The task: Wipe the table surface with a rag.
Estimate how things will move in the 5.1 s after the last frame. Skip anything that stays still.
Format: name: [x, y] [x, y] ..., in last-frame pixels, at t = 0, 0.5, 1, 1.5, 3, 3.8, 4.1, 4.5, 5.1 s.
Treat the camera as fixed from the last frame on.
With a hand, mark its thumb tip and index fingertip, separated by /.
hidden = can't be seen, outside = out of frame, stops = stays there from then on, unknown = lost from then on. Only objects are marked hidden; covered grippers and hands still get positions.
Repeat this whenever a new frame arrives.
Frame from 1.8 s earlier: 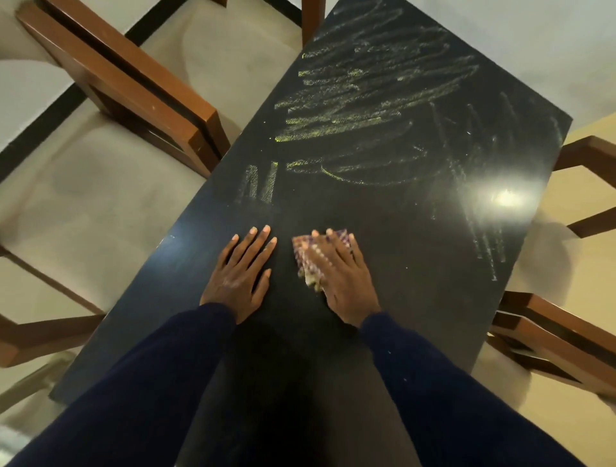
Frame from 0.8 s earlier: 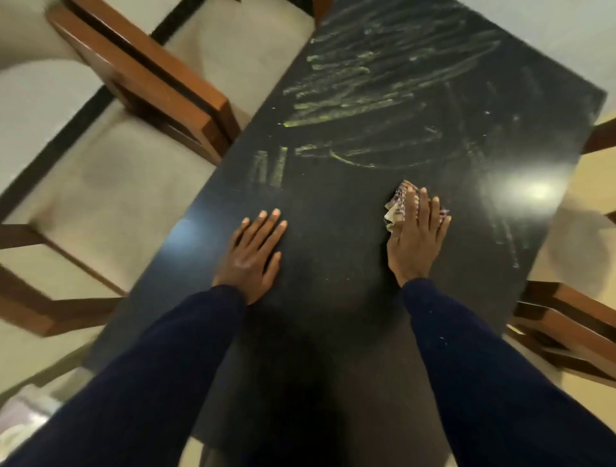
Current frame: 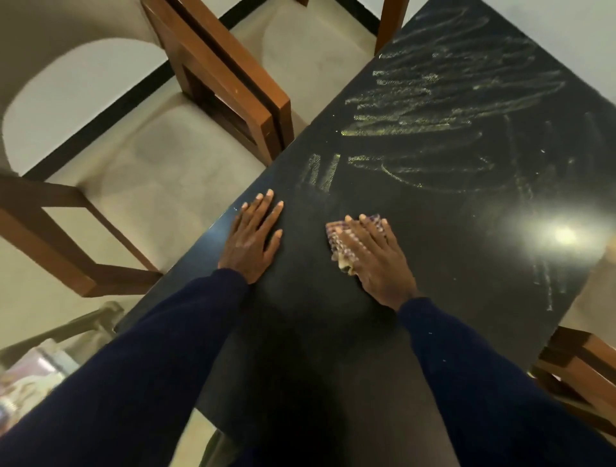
purple checkered rag: [352, 241] [297, 194] [300, 196] [293, 190] [268, 206] [348, 300] [381, 267] [416, 285] [480, 308]
left hand: [278, 232]/[274, 201] [268, 230]/[260, 200] [269, 229]/[257, 196] [270, 229]/[258, 196] [224, 285]/[220, 251] [223, 286]/[220, 252] [257, 285]/[260, 253] [312, 282]/[314, 249] [383, 291]/[387, 258]
right hand: [360, 262]/[347, 225] [305, 209]/[291, 177] [310, 209]/[294, 181] [304, 204]/[286, 176] [269, 228]/[262, 190] [346, 323]/[349, 284] [368, 284]/[386, 252] [405, 302]/[423, 272] [464, 320]/[493, 293]

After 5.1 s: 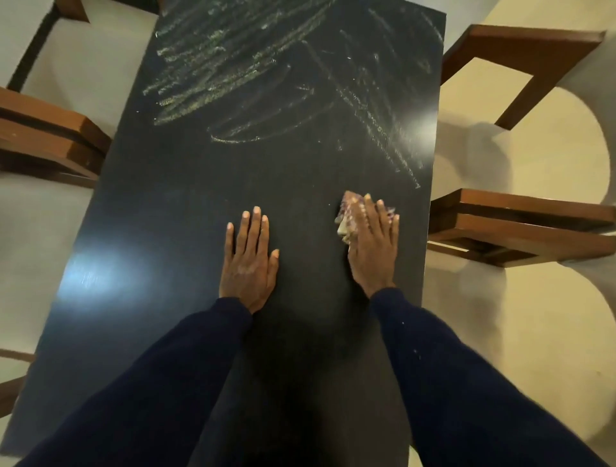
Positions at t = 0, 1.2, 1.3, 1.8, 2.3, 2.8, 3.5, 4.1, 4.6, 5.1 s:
purple checkered rag: [361, 217] [384, 287] [408, 280] [383, 344] [370, 367] [357, 441] [361, 466] outside outside outside
left hand: [271, 249]/[259, 219] [277, 247]/[268, 217] [276, 246]/[267, 216] [291, 276]/[294, 245] [314, 391]/[313, 356] [310, 454]/[307, 418] outside/[307, 447] outside outside outside
right hand: [357, 235]/[362, 198] [379, 302]/[380, 270] [402, 291]/[409, 262] [376, 367]/[385, 328] [370, 385]/[369, 354] [356, 459]/[351, 434] outside/[354, 464] outside outside outside

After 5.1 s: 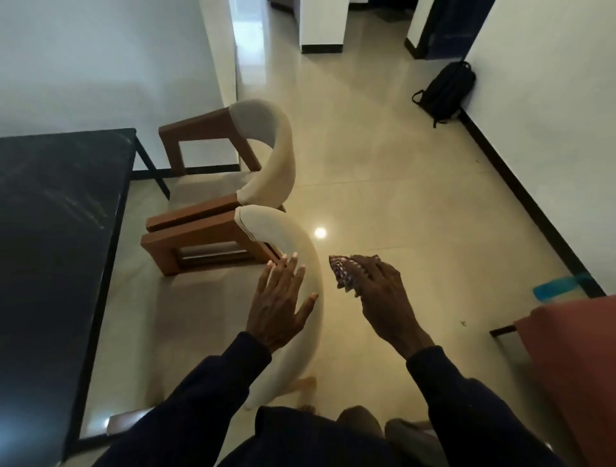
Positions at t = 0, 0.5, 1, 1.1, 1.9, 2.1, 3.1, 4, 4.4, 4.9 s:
purple checkered rag: [347, 271] [365, 186] [339, 123] [329, 112] [257, 49] [242, 45] [115, 81] [68, 142] [99, 135] [110, 137]
left hand: [315, 293]/[300, 266] [346, 197]/[322, 187] [335, 139]/[312, 137] [326, 133]/[305, 128] [264, 57]/[245, 61] [253, 48]/[235, 55] [143, 83]/[131, 95] [123, 133]/[117, 148] [129, 138]/[127, 155] [129, 138]/[128, 153]
right hand: [367, 292]/[347, 261] [386, 201]/[364, 176] [356, 133]/[338, 116] [345, 123]/[328, 106] [270, 56]/[253, 42] [254, 50]/[238, 38] [125, 81]/[107, 75] [73, 140]/[59, 147] [114, 132]/[106, 138] [121, 133]/[116, 139]

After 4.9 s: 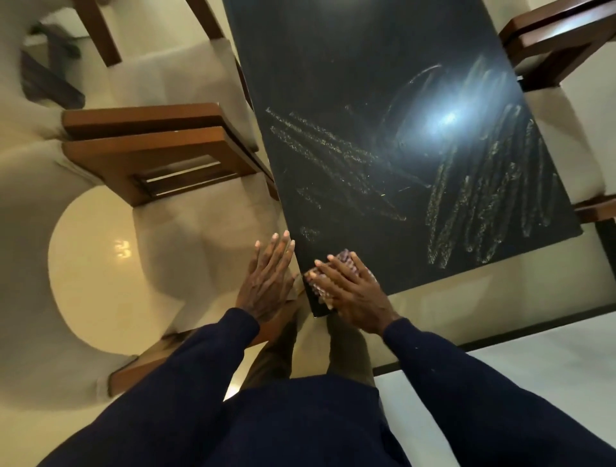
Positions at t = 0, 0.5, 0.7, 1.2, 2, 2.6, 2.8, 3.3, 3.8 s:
purple checkered rag: [336, 277] [320, 271] [353, 262] [354, 280] [378, 229] [368, 232] [350, 282] [329, 273] [319, 209]
left hand: [294, 272]/[288, 244] [275, 272]/[271, 243] [271, 271]/[265, 242] [277, 275]/[272, 247] [320, 282]/[307, 252] [324, 291]/[308, 266] [316, 305]/[299, 281] [312, 313]/[288, 292] [318, 296]/[294, 274]
right hand: [331, 300]/[317, 269] [312, 290]/[301, 262] [350, 280]/[342, 247] [356, 296]/[340, 272] [366, 239]/[368, 210] [361, 248]/[355, 218] [354, 301]/[334, 281] [329, 294]/[309, 272] [317, 226]/[301, 199]

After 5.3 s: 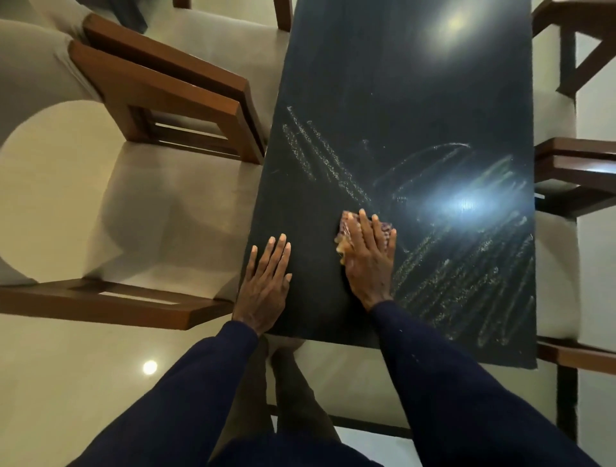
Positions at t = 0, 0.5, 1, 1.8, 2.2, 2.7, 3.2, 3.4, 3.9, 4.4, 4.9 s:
purple checkered rag: [361, 234] [382, 250] [360, 260] [363, 223] [375, 271] [329, 268] [298, 244] [313, 312] [315, 295] [358, 270] [378, 245]
left hand: [286, 275]/[282, 245] [292, 271]/[287, 242] [286, 270]/[280, 240] [290, 270]/[289, 241] [287, 268]/[287, 240] [285, 266]/[278, 236] [259, 276]/[250, 247] [237, 283]/[231, 255] [280, 281]/[276, 252] [300, 275]/[301, 244] [309, 263]/[314, 234]
right hand: [351, 246]/[355, 215] [372, 257]/[380, 229] [355, 272]/[356, 239] [351, 230]/[359, 203] [371, 286]/[368, 253] [328, 285]/[317, 254] [293, 264]/[289, 229] [317, 336]/[299, 308] [310, 315]/[305, 281] [344, 279]/[357, 249] [366, 249]/[378, 226]

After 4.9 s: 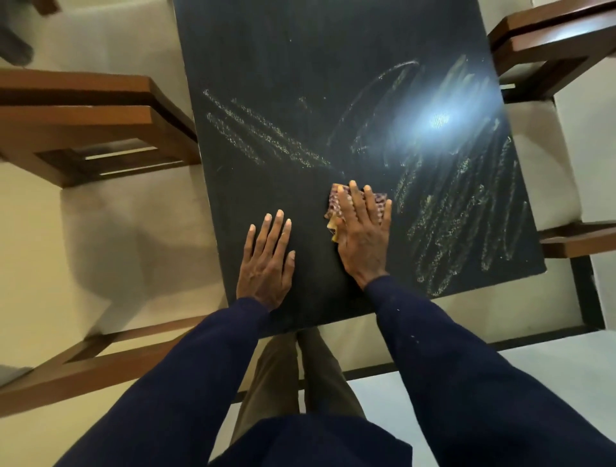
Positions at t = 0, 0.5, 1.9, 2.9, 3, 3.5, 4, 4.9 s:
purple checkered rag: [352, 208] [391, 255] [437, 221] [461, 186] [436, 190] [440, 197] [436, 211] [379, 240]
left hand: [288, 252]/[282, 221] [288, 250]/[282, 220] [364, 241]/[360, 210] [357, 236]/[355, 207] [357, 235]/[355, 206] [359, 235]/[357, 205] [327, 246]/[322, 219] [331, 249]/[321, 221]
right hand: [341, 216]/[345, 188] [383, 267]/[385, 234] [421, 233]/[438, 199] [451, 195]/[456, 167] [425, 205]/[430, 169] [431, 206]/[432, 178] [433, 221]/[427, 191] [374, 259]/[371, 224]

